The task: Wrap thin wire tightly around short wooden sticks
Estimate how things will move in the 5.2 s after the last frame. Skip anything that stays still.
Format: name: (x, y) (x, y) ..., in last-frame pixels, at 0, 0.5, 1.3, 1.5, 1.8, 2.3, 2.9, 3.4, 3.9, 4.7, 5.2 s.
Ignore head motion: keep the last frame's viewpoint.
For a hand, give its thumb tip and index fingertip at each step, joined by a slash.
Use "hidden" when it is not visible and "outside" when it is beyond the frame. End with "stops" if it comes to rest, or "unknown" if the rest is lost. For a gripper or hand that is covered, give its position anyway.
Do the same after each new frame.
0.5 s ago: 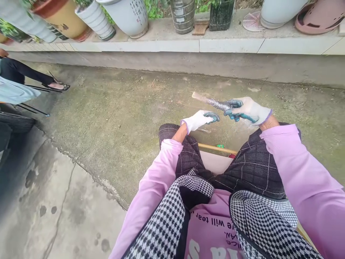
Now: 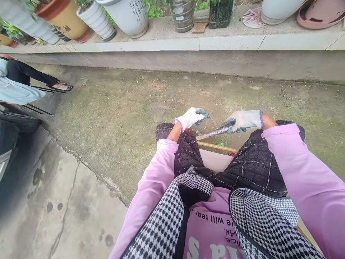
wire-wrapped wooden stick: (219, 131) (218, 111) (226, 109) (224, 118) (218, 130) (215, 106) (218, 111) (217, 107) (223, 112) (227, 94) (227, 84)
small thin stick: hidden hidden hidden (205, 134) (202, 133) (197, 132) (200, 132) (202, 132) (204, 130) (199, 129) (203, 134)
left hand: (206, 118)/(208, 118) (210, 122)/(212, 122) (211, 125)/(211, 124) (209, 124)/(210, 125) (206, 115)/(208, 116) (213, 120)/(215, 121) (212, 116)/(215, 116) (210, 122)/(213, 122) (208, 116)/(208, 116) (210, 116)/(211, 115) (214, 114)/(211, 113)
right hand: (224, 132)/(223, 128) (224, 115)/(222, 113) (233, 115)/(232, 114) (234, 120)/(234, 120) (228, 132)/(226, 131) (220, 112)/(219, 107) (222, 121)/(220, 115) (223, 112)/(222, 109) (231, 117)/(229, 115) (222, 106)/(227, 103) (216, 104)/(223, 100)

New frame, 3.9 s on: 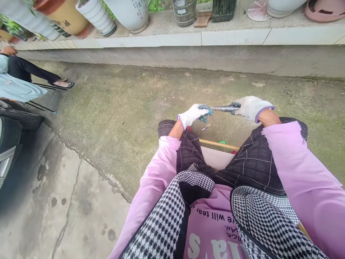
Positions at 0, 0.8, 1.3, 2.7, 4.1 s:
wire-wrapped wooden stick: (225, 109) (230, 90) (230, 79) (227, 77) (221, 83)
left hand: (210, 113)/(210, 113) (212, 113)/(213, 112) (216, 110)/(214, 110) (217, 105)/(217, 105) (214, 104)/(216, 102)
right hand: (233, 114)/(231, 112) (225, 103)/(230, 99) (218, 100)/(225, 96) (215, 101)/(223, 96) (209, 103)/(220, 101)

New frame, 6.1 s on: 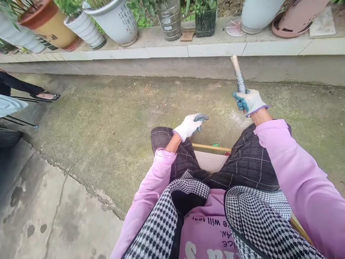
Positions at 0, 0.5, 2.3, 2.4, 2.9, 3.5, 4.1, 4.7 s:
wire-wrapped wooden stick: (240, 81) (228, 86) hidden (211, 136) (232, 93) (213, 126) (212, 119) (209, 117)
left hand: (202, 123)/(207, 120) (197, 121)/(196, 123) (200, 124)/(201, 124) (201, 123)/(202, 123) (205, 124)/(207, 126) (193, 109)/(191, 111) (204, 122)/(204, 122) (208, 129)/(209, 130)
right hand: (226, 96)/(238, 93) (224, 101)/(229, 99) unknown

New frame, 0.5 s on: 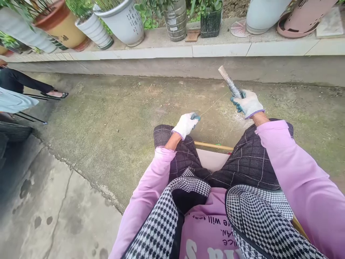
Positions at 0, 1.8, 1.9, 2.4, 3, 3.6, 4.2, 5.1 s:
wire-wrapped wooden stick: (232, 86) hidden (214, 134) (236, 93) (216, 125) (215, 119) (212, 116) (214, 127)
left hand: (200, 120)/(198, 122) (203, 123)/(204, 123) (204, 122)/(205, 122) (207, 123)/(210, 125) (196, 108)/(194, 109) (206, 121)/(207, 121) (211, 128)/(211, 128) (206, 123)/(207, 123)

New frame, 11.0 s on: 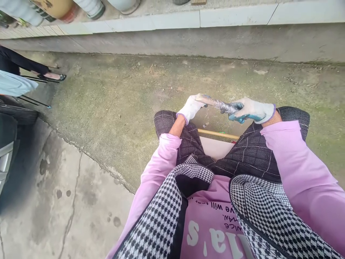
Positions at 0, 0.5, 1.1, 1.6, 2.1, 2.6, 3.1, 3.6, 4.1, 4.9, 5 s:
wire-wrapped wooden stick: (222, 106) (229, 82) (254, 68) (237, 79) (236, 81) (231, 85) (233, 78) (232, 80) (238, 78) (240, 77) (242, 76)
thin wire strand: (218, 107) (223, 99) (230, 89) (222, 90) (218, 87) (219, 91) (221, 101) (220, 99) stops
small thin stick: hidden hidden hidden (204, 123) (204, 119) (208, 119) (205, 121) (213, 124) (209, 121) stops
left hand: (212, 104)/(210, 103) (219, 110)/(217, 108) (218, 106)/(219, 109) (216, 95)/(214, 97) (210, 93)/(210, 88) (213, 83)/(210, 91) (223, 105)/(218, 102) (215, 103)/(216, 100) (208, 92)/(204, 96) (210, 91)/(206, 94) (212, 94)/(205, 95)
right hand: (223, 119)/(222, 113) (221, 100)/(226, 93) (234, 86)/(243, 80) (228, 96)/(234, 89) (225, 99)/(231, 92) (222, 102)/(228, 96) (216, 99)/(227, 96) (216, 102)/(228, 97) (219, 99)/(233, 95) (220, 98)/(232, 93) (222, 96)/(233, 93)

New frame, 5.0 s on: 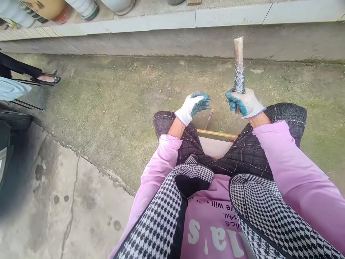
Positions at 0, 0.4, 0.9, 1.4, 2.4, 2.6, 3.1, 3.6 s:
wire-wrapped wooden stick: (239, 75) (258, 66) (257, 67) (257, 67) (222, 83) (219, 87) (229, 78) (232, 76)
thin wire strand: (217, 97) (221, 98) (221, 98) (225, 96) (218, 100) (214, 104) (218, 100) (220, 102)
small thin stick: (209, 119) (210, 120) (211, 120) (209, 119) (213, 121) (210, 120) (212, 122) (216, 127)
left hand: (210, 94)/(203, 95) (208, 105)/(207, 99) (205, 104)/(209, 96) (212, 89)/(204, 92) (219, 101)/(213, 100) (217, 98)/(212, 98) (219, 100)/(216, 99) (224, 106)/(215, 104)
right hand: (220, 96)/(231, 92) (228, 83)/(245, 89) (230, 84)/(245, 89) (229, 83)/(243, 89) (210, 106)/(220, 100) (209, 106)/(219, 103) (211, 99)/(225, 97) (215, 100)/(228, 96)

